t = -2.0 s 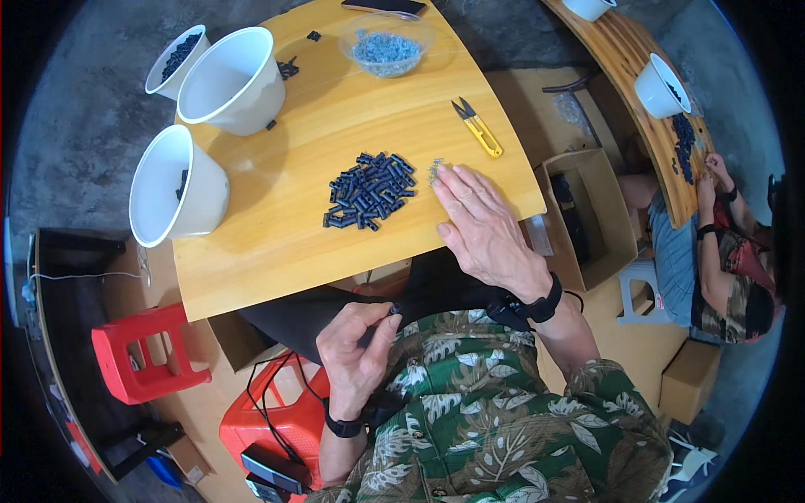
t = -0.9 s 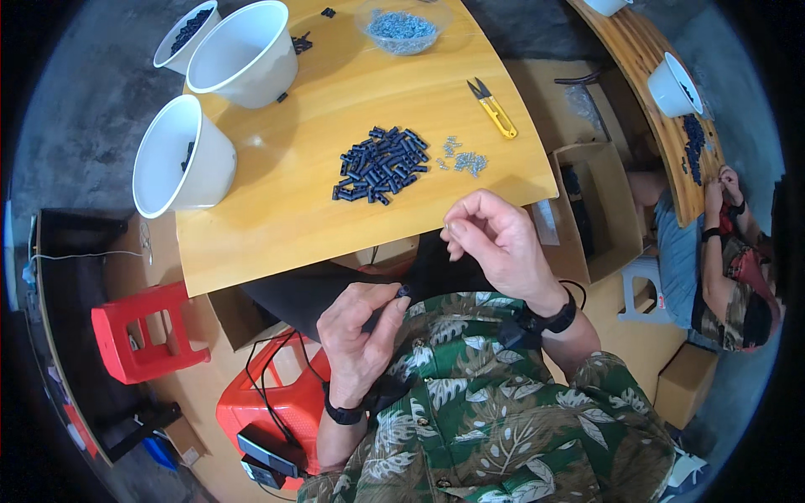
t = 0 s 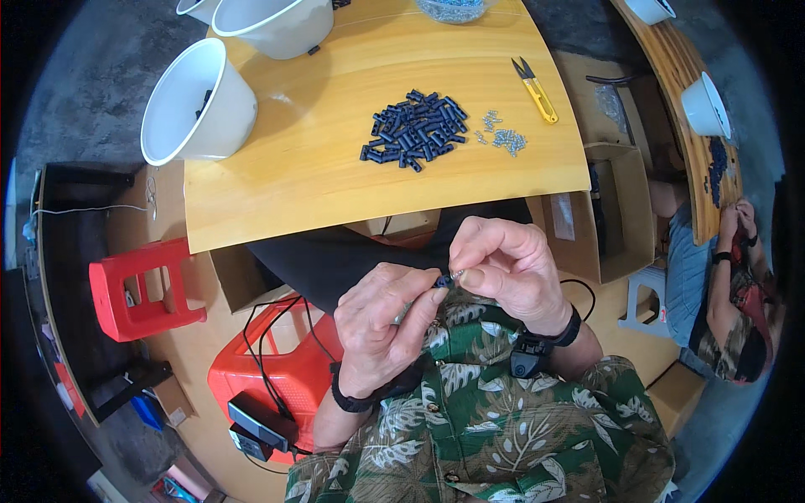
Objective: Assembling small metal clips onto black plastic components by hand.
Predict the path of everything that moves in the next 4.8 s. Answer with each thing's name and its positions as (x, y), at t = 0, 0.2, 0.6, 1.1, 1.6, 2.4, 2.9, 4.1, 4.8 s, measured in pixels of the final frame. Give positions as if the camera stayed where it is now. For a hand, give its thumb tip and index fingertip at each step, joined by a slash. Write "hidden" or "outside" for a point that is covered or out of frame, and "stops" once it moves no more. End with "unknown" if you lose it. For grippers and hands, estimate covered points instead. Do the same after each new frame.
black plastic barrel housing: (441, 282) (442, 282) (440, 287) (446, 283) (445, 276) (411, 258) (388, 257) (432, 283) (443, 289)
black plastic plunger insert: hidden hidden hidden hidden hidden hidden hidden (463, 249) (469, 278)
left hand: (440, 289)/(434, 274) (441, 290)/(435, 277) (444, 296)/(437, 281) (444, 289)/(438, 276) (437, 288)/(436, 270) (406, 265)/(401, 251) (385, 264)/(377, 254) (430, 288)/(423, 277) (438, 294)/(436, 283)
right hand: (463, 284)/(459, 270) (461, 284)/(457, 272) (465, 289)/(461, 274) (463, 286)/(464, 275) (465, 281)/(462, 273) (427, 248)/(422, 239) (436, 82)/(438, 83) (471, 244)/(460, 234) (478, 281)/(472, 272)

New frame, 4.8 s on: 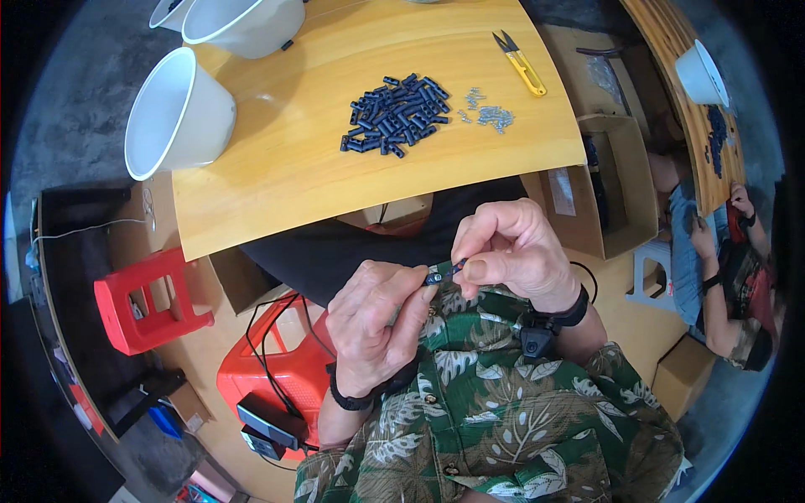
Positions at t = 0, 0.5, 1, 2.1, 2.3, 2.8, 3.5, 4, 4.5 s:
black plastic barrel housing: (433, 278) (436, 278) (437, 281) (444, 280) (443, 280) (444, 270) hidden hidden (389, 261)
left hand: (429, 283)/(424, 273) (430, 282)/(425, 272) (427, 290)/(428, 276) (439, 292)/(435, 278) (440, 289)/(435, 277) (437, 285)/(436, 267) (436, 288)/(434, 263) (441, 293)/(441, 276) (388, 271)/(378, 257)
right hand: (468, 268)/(462, 259) (464, 275)/(463, 265) (461, 282)/(468, 273) (462, 276)/(461, 273) (458, 275)/(461, 270) (456, 271)/(460, 267) (432, 295)/(413, 277) (444, 298)/(403, 274) (418, 247)/(412, 227)

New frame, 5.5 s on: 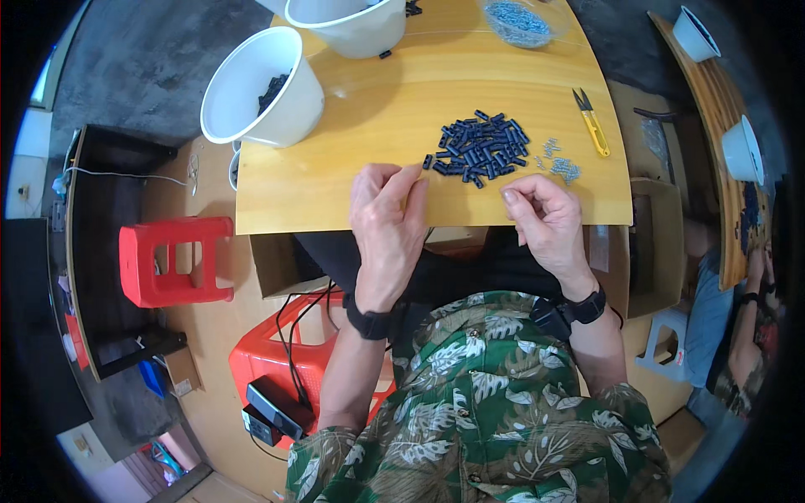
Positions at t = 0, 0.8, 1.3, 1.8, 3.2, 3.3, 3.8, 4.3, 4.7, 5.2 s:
black plastic barrel housing: (426, 162) (447, 240) (462, 249) (476, 257) (494, 292) (494, 293) (492, 294) (495, 293) (498, 290) (496, 286)
small metal spring: hidden hidden hidden hidden (519, 278) (517, 282) (518, 282) (508, 294) (507, 290) hidden
left hand: (420, 182)/(416, 170) (444, 250)/(445, 236) (472, 270)/(472, 255) (467, 265)/(469, 253) (484, 299)/(483, 285) (484, 301)/(483, 287) (484, 301)/(483, 290) (486, 300)/(487, 290) (487, 298)/(489, 285) (481, 296)/(489, 280)
right hand: (508, 193)/(507, 201) (506, 205)/(505, 209) (480, 259)/(488, 259) (544, 191)/(548, 187) (529, 273)/(517, 266) (524, 281)/(513, 270) (526, 279)/(516, 275) (516, 294)/(515, 263) (515, 289)/(518, 252) (516, 286)/(514, 256)

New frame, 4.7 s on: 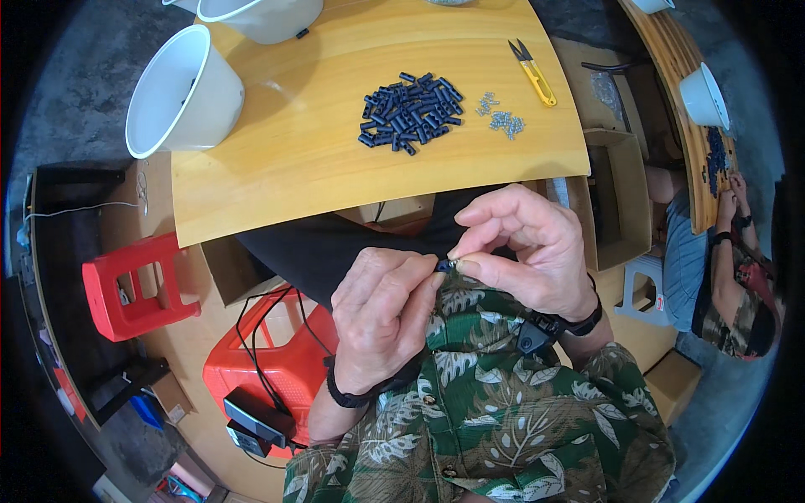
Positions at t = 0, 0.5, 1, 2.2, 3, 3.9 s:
black plastic barrel housing: (444, 265) (443, 260) (450, 267) hidden (405, 241) hidden
left hand: (435, 275)/(433, 261) (430, 273)/(433, 255) (435, 277)/(437, 261) (424, 262)/(424, 251) (396, 250)/(393, 241) unknown
right hand: (464, 262)/(460, 221) (465, 257)/(454, 225) (464, 266)/(456, 222) (430, 254)/(437, 253) (418, 81)/(425, 80) (407, 76)/(411, 81)

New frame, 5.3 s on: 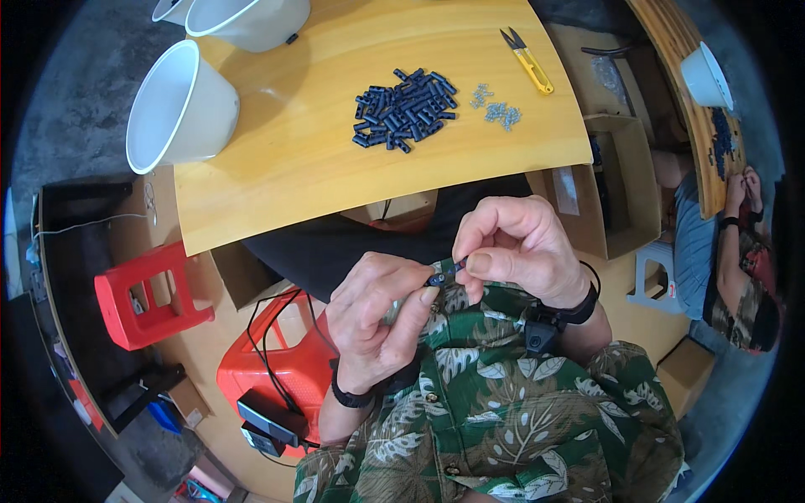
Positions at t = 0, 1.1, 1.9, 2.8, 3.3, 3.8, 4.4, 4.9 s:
black plastic barrel housing: (435, 279) (434, 269) (431, 274) (438, 277) (436, 274) (439, 267) (433, 263) (434, 259)
black plastic plunger insert: (460, 264) (446, 264) (445, 269) (450, 273) (443, 273) (448, 263) (439, 262) hidden
left hand: (433, 288)/(427, 274) (427, 280)/(424, 268) (429, 280)/(422, 270) (431, 284)/(429, 273) (430, 283)/(428, 271) (433, 278)/(428, 266) (427, 275)/(422, 259) (428, 271)/(425, 253)
right hand: (470, 262)/(466, 259) (459, 263)/(458, 262) (460, 264)/(458, 264) (462, 273)/(463, 267) (452, 274)/(453, 269) (455, 259)/(456, 257) (447, 257)/(452, 259) (441, 263)/(450, 260)

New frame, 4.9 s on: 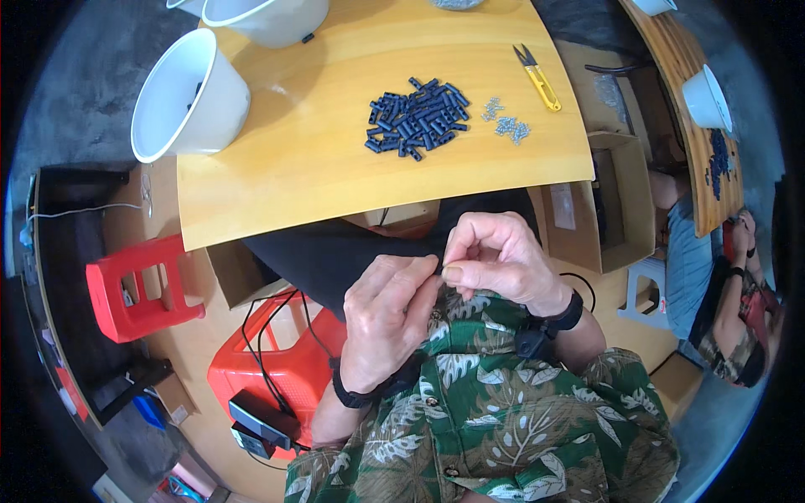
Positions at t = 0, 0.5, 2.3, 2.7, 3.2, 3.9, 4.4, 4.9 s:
black plastic barrel housing: hidden hidden (413, 155) (413, 155) (413, 155) (417, 159) (424, 176) (411, 197)
left hand: (432, 279)/(431, 261) (436, 289)/(439, 269) (258, 261)/(258, 245) (357, 210)/(354, 197) (359, 200)/(359, 188) (357, 212)/(357, 198) (402, 219)/(395, 189) (415, 224)/(409, 197)
right hand: (447, 272)/(455, 269) (441, 303)/(422, 285) (476, 155)/(469, 162) (473, 157)/(468, 167) (441, 184)/(445, 175) (429, 175)/(435, 167) (443, 191)/(435, 181) (438, 188)/(426, 182)

